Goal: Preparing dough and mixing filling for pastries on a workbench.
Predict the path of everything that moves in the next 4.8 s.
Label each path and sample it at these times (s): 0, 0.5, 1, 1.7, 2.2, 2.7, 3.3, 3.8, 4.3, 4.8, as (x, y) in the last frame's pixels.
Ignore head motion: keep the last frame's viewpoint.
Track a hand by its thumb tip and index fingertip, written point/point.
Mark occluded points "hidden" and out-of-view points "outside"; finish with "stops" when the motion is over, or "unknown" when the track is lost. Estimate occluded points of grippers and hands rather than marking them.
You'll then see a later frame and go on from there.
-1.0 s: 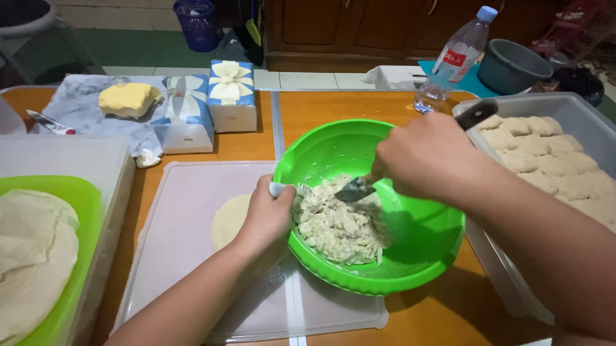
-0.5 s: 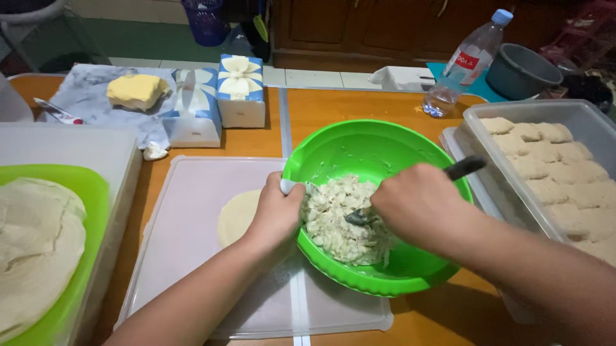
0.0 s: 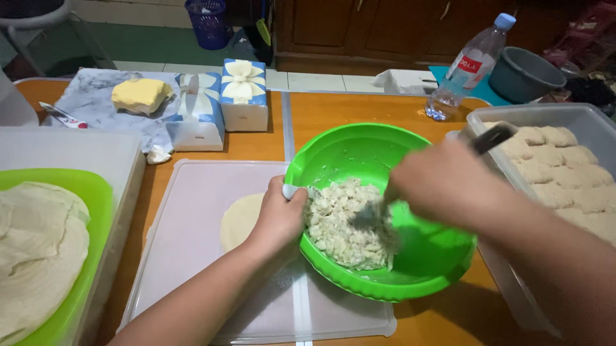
green mixing bowl with filling: (380, 211) (380, 213) (380, 214) (379, 212) (375, 204) (372, 204) (362, 189) (367, 195) stops
spatula with black handle: (424, 181) (441, 151) (410, 164) (462, 218) (436, 193) (417, 168) (421, 154) (434, 163) (407, 202) (417, 171)
spoon with pale blue handle: (297, 193) (297, 193) (295, 189) (295, 189) (292, 188) (289, 187) (282, 174) (286, 175) stops
left hand: (304, 188)/(296, 181) (303, 188)/(296, 182) (302, 183)/(299, 182) (302, 184)/(298, 182) (298, 183)/(292, 180) (294, 181)/(287, 176) (287, 169)/(282, 166) (292, 172)/(287, 170) (292, 172)/(288, 167) (291, 173)/(283, 168)
right hand: (422, 192)/(392, 202) (428, 170)/(404, 171) (384, 188)/(372, 183) (449, 242)/(445, 235) (417, 208)/(410, 199) (410, 185)/(388, 186) (415, 168)/(387, 174) (427, 183)/(427, 178) (385, 211)/(375, 207) (408, 186)/(396, 190)

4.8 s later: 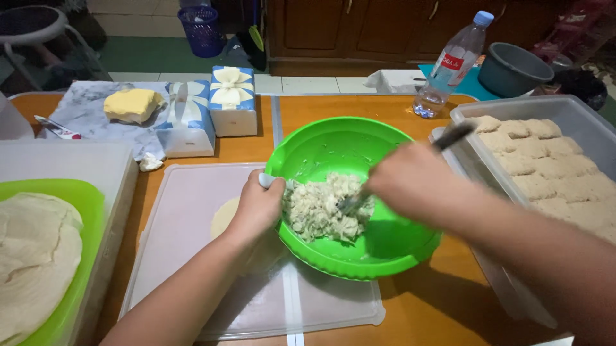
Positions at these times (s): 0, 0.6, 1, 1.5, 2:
spatula with black handle: (400, 170) (407, 168) (395, 189) (399, 185) (435, 163)
right hand: (392, 185)/(381, 190) (398, 189)/(376, 194) (386, 207)/(378, 209) (390, 201)/(393, 203) (421, 187)/(427, 180)

